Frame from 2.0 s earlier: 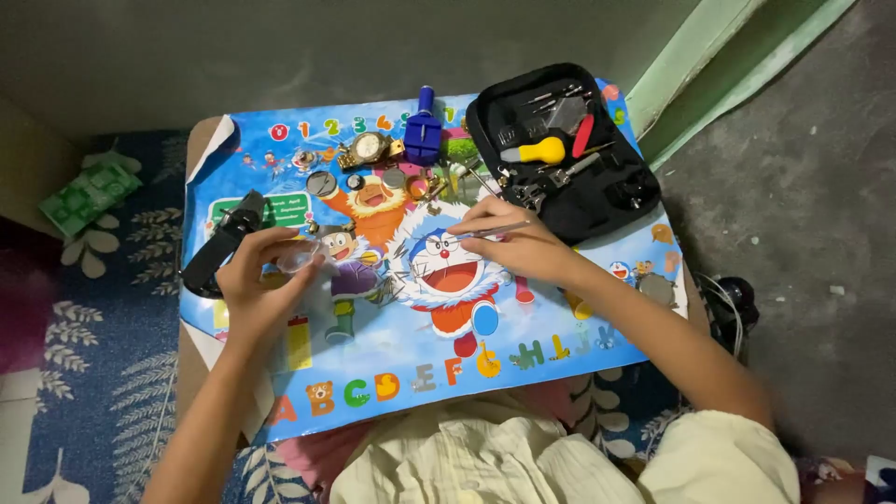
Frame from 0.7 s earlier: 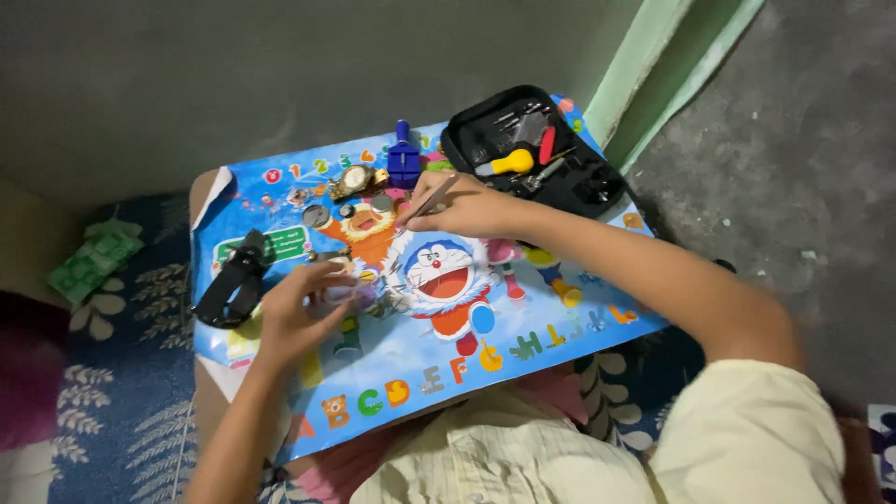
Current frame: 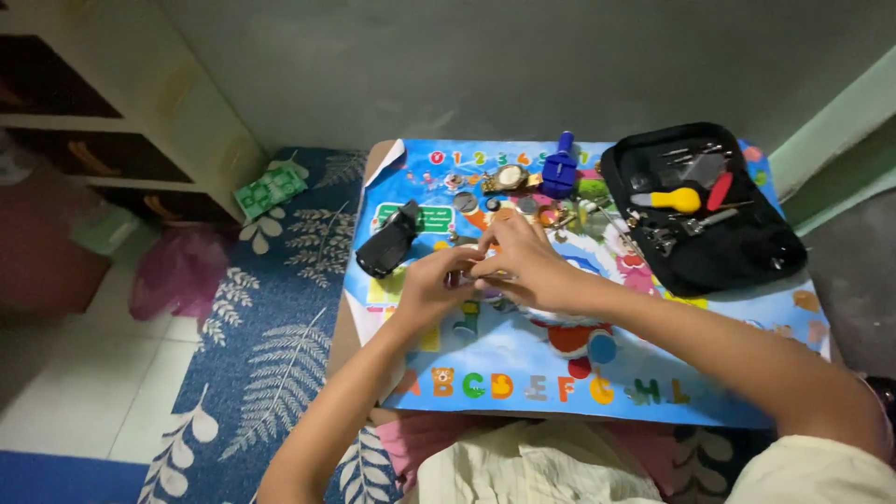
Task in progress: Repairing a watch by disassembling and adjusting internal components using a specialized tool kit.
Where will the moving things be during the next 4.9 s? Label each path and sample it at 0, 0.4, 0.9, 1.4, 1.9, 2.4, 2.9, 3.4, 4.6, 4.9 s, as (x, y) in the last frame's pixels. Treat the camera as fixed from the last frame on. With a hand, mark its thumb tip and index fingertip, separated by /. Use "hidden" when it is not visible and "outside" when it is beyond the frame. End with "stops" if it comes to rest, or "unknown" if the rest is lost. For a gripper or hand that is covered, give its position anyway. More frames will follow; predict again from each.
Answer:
metal tweezers: (493, 276) (526, 293) (629, 319) (582, 267) (575, 266) (588, 289) (553, 318) (541, 309) (555, 321) (575, 318)
small clear plastic container: (463, 277) (472, 280) (473, 269) (462, 261) (461, 264) (483, 277) (492, 297) (489, 290) (474, 274) (475, 276)
left hand: (481, 285)/(484, 256) (492, 286)/(492, 265) (478, 280)/(475, 257) (478, 263)/(457, 244) (476, 268)/(448, 277) (498, 278)/(473, 277) (501, 305)/(490, 290) (499, 301)/(495, 274) (483, 277)/(476, 263) (486, 280)/(479, 266)
right hand: (473, 289)/(465, 282) (497, 297)/(481, 290) (601, 314)/(596, 287) (549, 260)/(567, 273) (545, 254)/(569, 278) (548, 261)/(556, 287) (532, 315)/(527, 320) (528, 309)/(523, 314) (520, 314)/(549, 328) (529, 300)/(547, 324)

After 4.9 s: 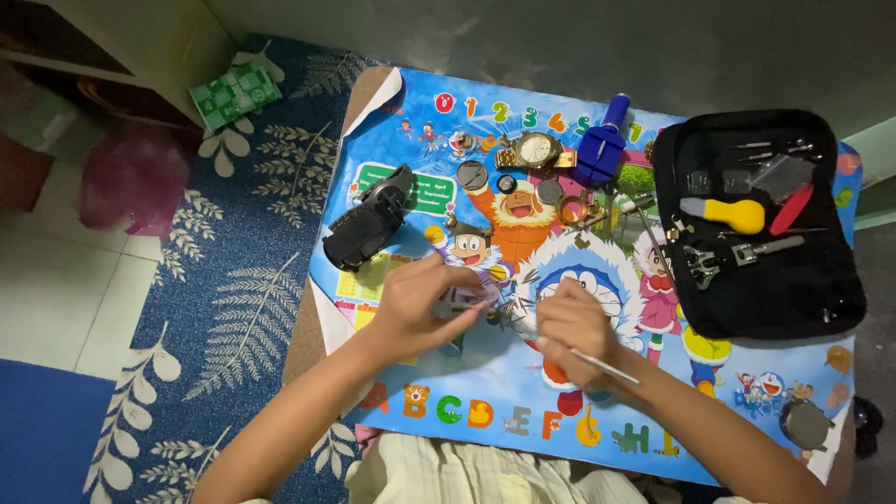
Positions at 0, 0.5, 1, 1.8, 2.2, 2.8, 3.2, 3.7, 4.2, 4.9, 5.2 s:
metal tweezers: (585, 358) (559, 346) (562, 346) (559, 342) (554, 356) (565, 356) (561, 354) (561, 366) (567, 362) (563, 360) (561, 357)
small clear plastic container: (472, 295) (487, 314) (486, 316) (474, 305) (475, 305) (472, 304) (488, 317) (486, 318) (474, 301) stops
left hand: (484, 301)/(478, 283) (501, 324)/(494, 290) (503, 325)/(496, 292) (491, 311)/(481, 288) (493, 310)/(481, 290) (492, 309)/(481, 291) (504, 332)/(501, 298) (502, 331)/(500, 300) (491, 312)/(488, 284) stops
right hand: (534, 331)/(550, 353) (539, 332)/(543, 355) (539, 334)/(558, 355) (525, 326)/(546, 350) (518, 334)/(539, 353) (532, 328)/(547, 351) (545, 344)/(559, 360) (534, 350)/(557, 363) (534, 348)/(546, 350) (525, 349)/(532, 347) (525, 344)/(533, 345)

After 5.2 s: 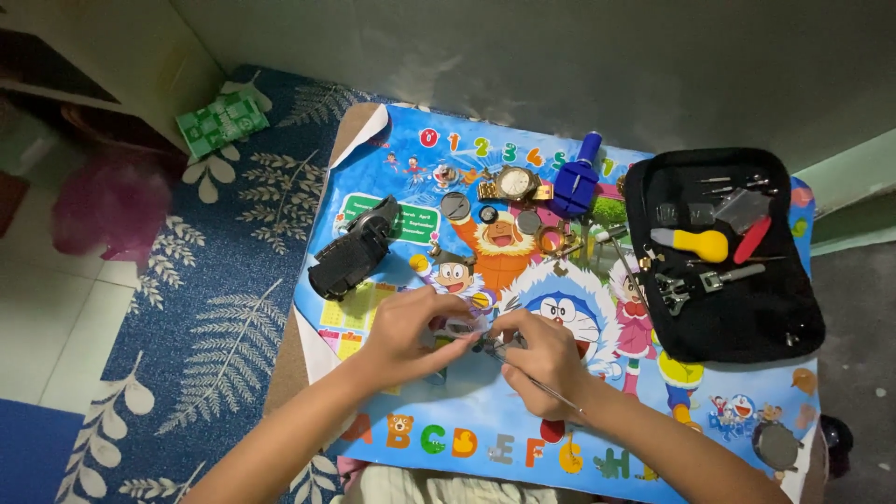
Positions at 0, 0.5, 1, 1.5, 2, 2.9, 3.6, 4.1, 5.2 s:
metal tweezers: (539, 382) (560, 398) (555, 404) (581, 386) (563, 366) (591, 351) (559, 334) (559, 387) (597, 414)
small clear plastic container: (456, 328) (475, 342) (478, 344) (475, 340) (466, 331) (447, 296) stops
left hand: (471, 334)/(468, 311) (477, 352)/(481, 327) (481, 356)/(487, 331) (487, 354)/(488, 330) (477, 341)/(477, 317) (450, 300)/(454, 278) (491, 338)/(506, 292) (508, 374)/(487, 352) (510, 366)/(530, 313)
right hand: (504, 369)/(512, 370) (541, 373)/(537, 370) (526, 378)/(532, 378) (536, 356)/(557, 381) (526, 340)/(535, 368) (553, 334)/(550, 282) (557, 306)/(526, 295) (530, 343)/(532, 356) (577, 364)/(559, 378)

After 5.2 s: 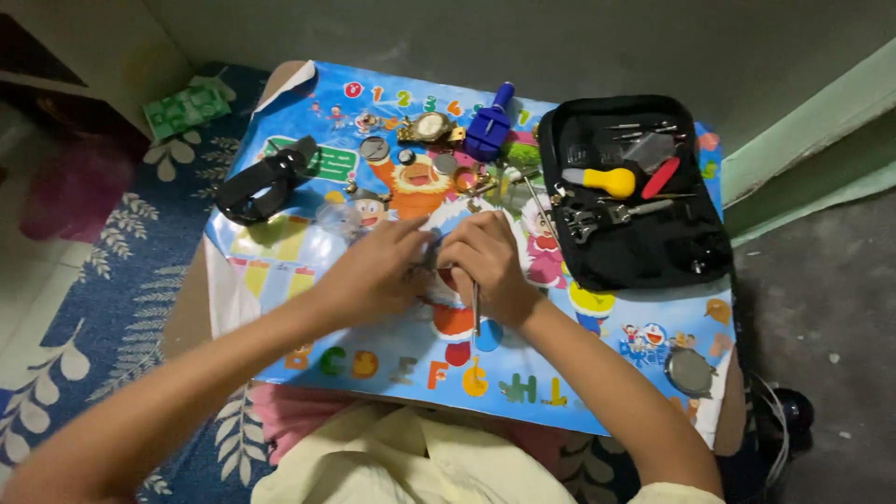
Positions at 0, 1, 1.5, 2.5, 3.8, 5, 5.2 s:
metal tweezers: (475, 298) (474, 292) (472, 292) (474, 303) (473, 294) (498, 257) (493, 264)
left hand: (420, 285)/(434, 230) (424, 274)/(431, 264) (422, 269)/(421, 260) (312, 187)/(340, 188) (377, 297)/(400, 255) (397, 267)/(412, 262) (400, 267)/(420, 257)
right hand: (450, 247)/(442, 269) (452, 240)/(437, 260) (448, 242)/(431, 263) (445, 249)/(434, 273) (445, 245)/(439, 268) (471, 222)/(454, 248) (465, 227)/(449, 254)

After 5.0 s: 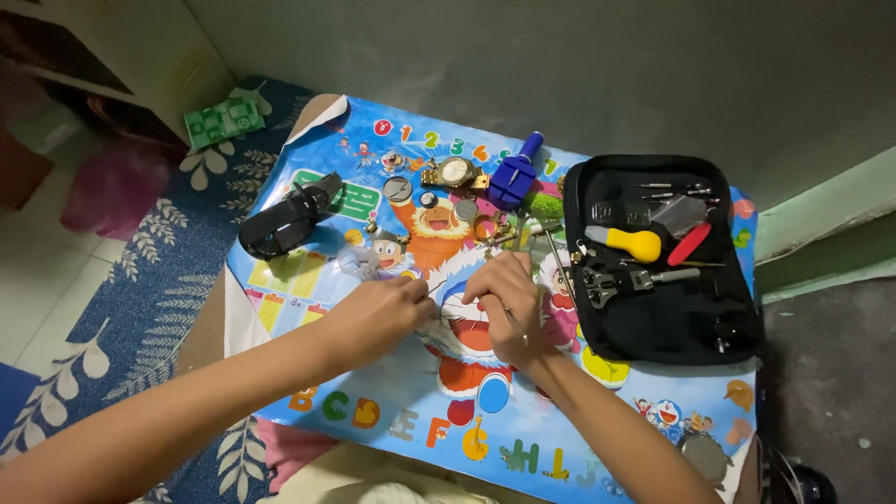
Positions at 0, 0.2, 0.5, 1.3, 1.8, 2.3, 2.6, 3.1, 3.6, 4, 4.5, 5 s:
metal tweezers: (511, 321) (505, 328) (507, 326) (490, 342) (486, 340) (480, 340) (482, 344) (476, 357) stops
left hand: (407, 312)/(423, 307) (410, 309)/(431, 302) (408, 291)/(422, 281) (354, 256)/(354, 255) (345, 257)/(352, 255) (383, 273)/(380, 259) (388, 306)/(395, 309) (397, 310)/(391, 325) (398, 312)/(404, 316) (394, 318)/(394, 316) (395, 296)/(402, 299) (391, 308)/(398, 316)
right hand: (485, 280)/(466, 306) (479, 286)/(459, 312) (480, 287)/(460, 314) (463, 300)/(454, 326) (461, 299)/(453, 327) (454, 300)/(445, 323) (457, 297)/(445, 320) (451, 307)/(449, 328) (452, 308)/(450, 334) (448, 326)/(452, 330) (446, 310)/(451, 335) (453, 309)/(445, 337)

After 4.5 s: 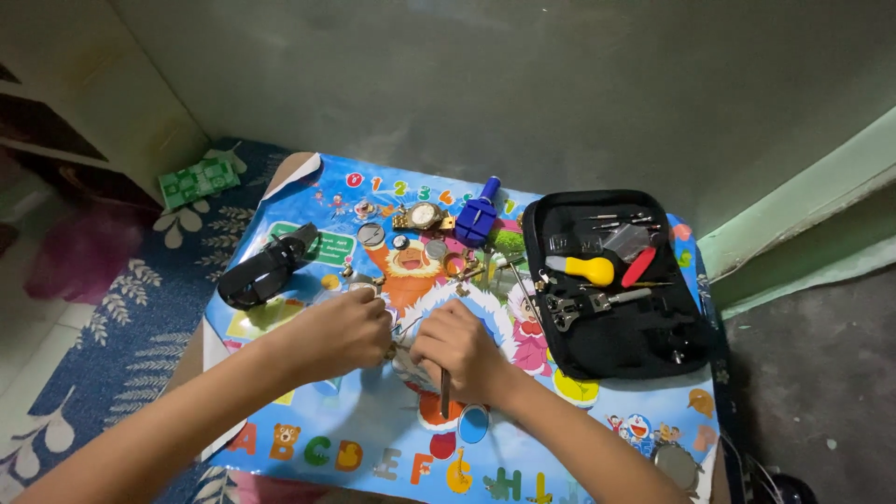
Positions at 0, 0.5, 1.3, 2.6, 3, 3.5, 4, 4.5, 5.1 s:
metal tweezers: (445, 385) (444, 386) (444, 388) (442, 388) (443, 387) (451, 375) (498, 323) (477, 316) (482, 282)
small clear plastic container: (333, 304) (333, 304) (333, 304) (333, 304) (333, 304) (333, 304) (333, 301) (344, 294) (355, 292)
left hand: (369, 333)/(376, 334) (365, 344)/(372, 351) (369, 358)/(370, 351) (327, 294)/(318, 294) (320, 292)/(317, 296) (329, 323)/(335, 290) (346, 323)/(330, 290) (348, 303)/(338, 288) (369, 298)/(352, 287)
right hand: (415, 340)/(422, 364) (422, 339)/(417, 366) (421, 341)/(419, 363) (417, 340)/(415, 363) (420, 341)/(417, 363) (431, 332)/(421, 345) (467, 315)/(497, 286) (458, 308)/(456, 302) (467, 291)/(462, 296)

